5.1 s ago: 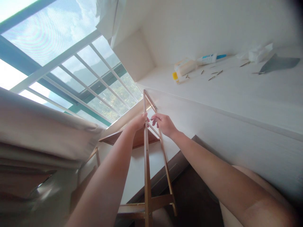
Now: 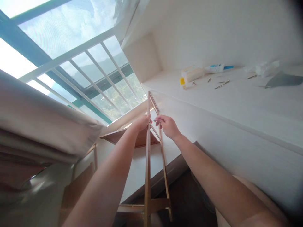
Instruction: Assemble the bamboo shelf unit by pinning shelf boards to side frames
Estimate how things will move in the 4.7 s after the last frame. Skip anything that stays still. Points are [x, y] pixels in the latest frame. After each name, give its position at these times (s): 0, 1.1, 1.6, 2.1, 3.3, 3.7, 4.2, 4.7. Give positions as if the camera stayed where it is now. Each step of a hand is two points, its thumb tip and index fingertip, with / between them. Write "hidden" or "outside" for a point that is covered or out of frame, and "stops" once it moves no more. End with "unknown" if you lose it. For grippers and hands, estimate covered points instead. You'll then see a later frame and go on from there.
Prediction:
bamboo side frame: [154, 158] [152, 145] [154, 151] [155, 156] [156, 157] [156, 157] [153, 149] [152, 149]

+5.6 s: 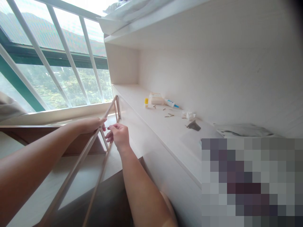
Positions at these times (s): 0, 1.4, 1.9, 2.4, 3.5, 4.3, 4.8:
bamboo side frame: [89, 161] [90, 167] [90, 170] [90, 171] [95, 165] [95, 163] [95, 161]
right hand: [110, 127]/[108, 130] [110, 126]/[109, 131] [109, 127]/[108, 133] [109, 127]/[108, 133] [187, 145]/[179, 134] [219, 154]/[214, 142] [287, 203]/[267, 186]

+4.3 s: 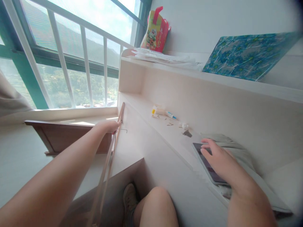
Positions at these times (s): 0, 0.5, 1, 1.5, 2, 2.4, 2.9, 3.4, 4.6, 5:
right hand: [204, 150]/[201, 144] [233, 170]/[226, 165] [233, 172]/[225, 171] unknown

